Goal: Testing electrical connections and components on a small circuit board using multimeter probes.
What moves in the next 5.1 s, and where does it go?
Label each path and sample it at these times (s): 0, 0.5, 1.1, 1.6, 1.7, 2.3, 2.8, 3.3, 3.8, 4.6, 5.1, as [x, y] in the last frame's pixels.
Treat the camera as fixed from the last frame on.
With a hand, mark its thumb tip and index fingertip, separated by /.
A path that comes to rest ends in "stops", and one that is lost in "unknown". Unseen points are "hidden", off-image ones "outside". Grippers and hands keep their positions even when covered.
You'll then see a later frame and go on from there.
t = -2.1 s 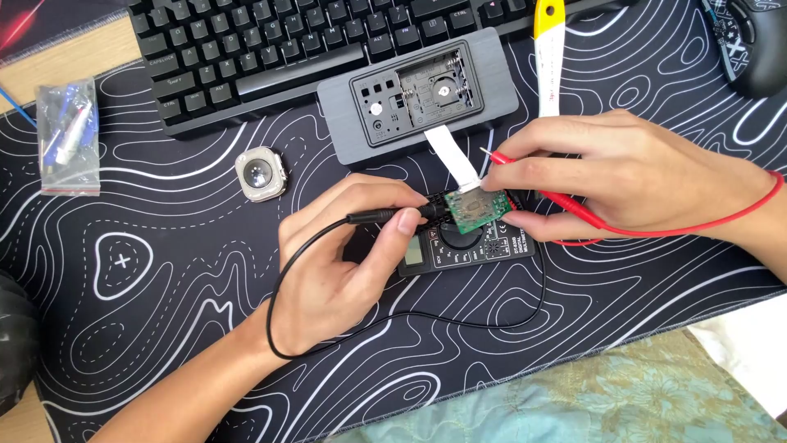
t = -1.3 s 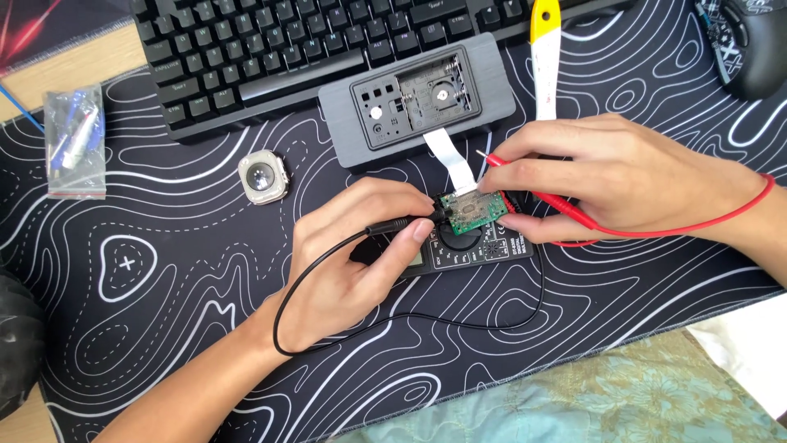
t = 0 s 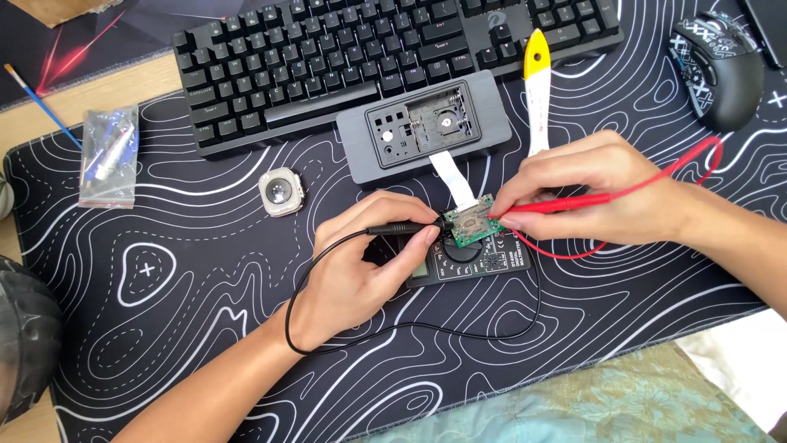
red multimeter probe: [556, 206] [552, 199] [548, 198] [549, 199] [549, 198] [550, 198] [558, 189] [528, 221] [557, 202] [503, 138] [509, 114]
black multimeter probe: [405, 228] [405, 228] [402, 229] [396, 229] [396, 231] [398, 236] [399, 238] [399, 240] [401, 240] [387, 245] [394, 239]
left hand: [432, 231]/[431, 220] [431, 225]/[434, 220] [436, 232]/[442, 223] [432, 234]/[435, 224] [432, 233]/[435, 224] [434, 235]/[438, 228] [434, 237]/[433, 231] [437, 239]/[437, 231] [438, 239]/[434, 233] [423, 242]/[418, 237] [430, 236]/[424, 231]
right hand: [508, 229]/[490, 213] [494, 207]/[488, 212] [494, 209]/[490, 212] [494, 208]/[488, 211] [493, 210]/[489, 212] [490, 214]/[484, 212] [510, 214]/[492, 185] [490, 248]/[479, 208] [520, 212]/[510, 191] [468, 191]/[461, 120] [475, 154]/[474, 97]

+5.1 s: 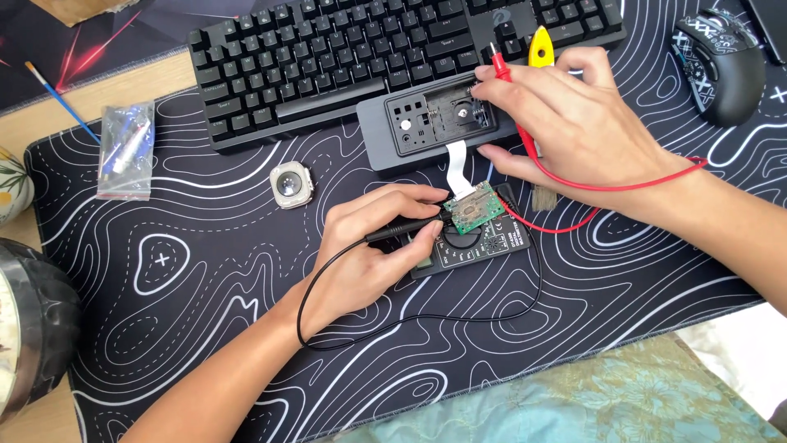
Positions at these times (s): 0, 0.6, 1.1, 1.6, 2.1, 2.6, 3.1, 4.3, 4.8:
red multimeter probe: [515, 108] [557, 177] [547, 183] stops
black multimeter probe: [403, 228] [403, 229] [403, 228] [399, 227] [406, 235] [410, 252] [410, 257] stops
left hand: [438, 225]/[432, 220] [440, 224]/[434, 219] [440, 224]/[434, 219] [435, 222]/[432, 222] [441, 230]/[442, 217] [446, 239]/[450, 224] stops
right hand: [481, 147]/[481, 91] [530, 195]/[517, 154] [514, 205]/[500, 190] [512, 200]/[504, 189] stops

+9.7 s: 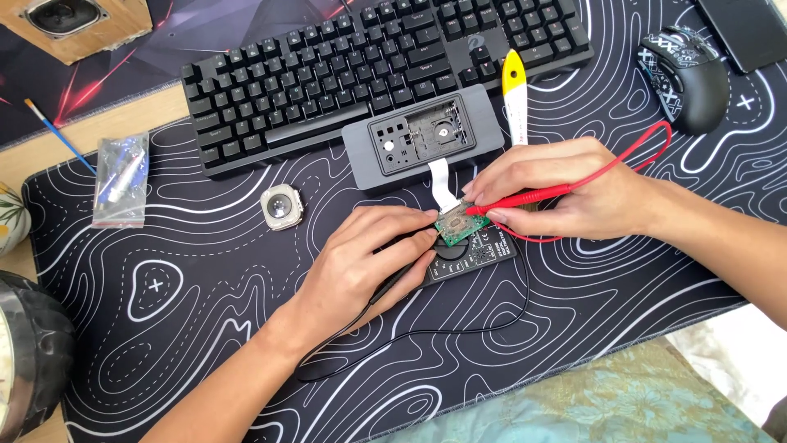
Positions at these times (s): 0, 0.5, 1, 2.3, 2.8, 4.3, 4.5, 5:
red multimeter probe: [520, 199] [520, 200] [520, 199] [520, 197] [525, 196] [534, 194] [530, 191] [522, 175]
right hand: [494, 223]/[478, 206] [493, 225]/[479, 207] [491, 222]/[479, 206] [493, 222]/[478, 203] [496, 218]/[485, 204] [501, 214]/[489, 199] [499, 217]/[488, 199] [493, 203]/[481, 192]

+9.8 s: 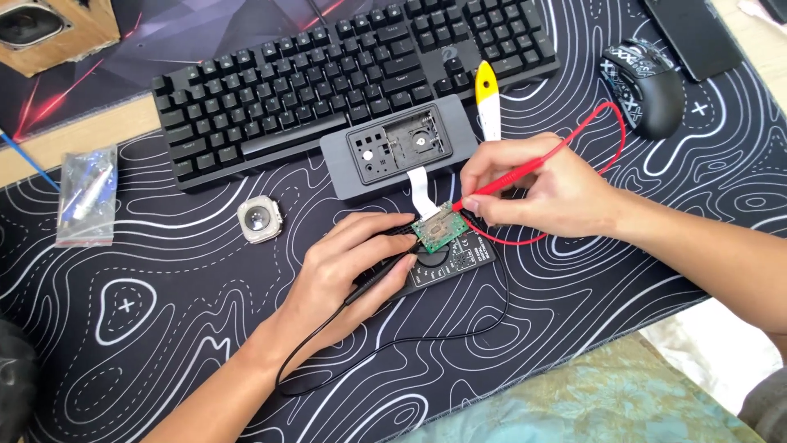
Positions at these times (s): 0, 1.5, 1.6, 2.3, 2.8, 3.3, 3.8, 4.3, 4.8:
black multimeter probe: [376, 277] [387, 260] [385, 260] [383, 261] [385, 264] [388, 266] [383, 264] stops
left hand: [411, 263]/[415, 245] [420, 245]/[423, 228] stops

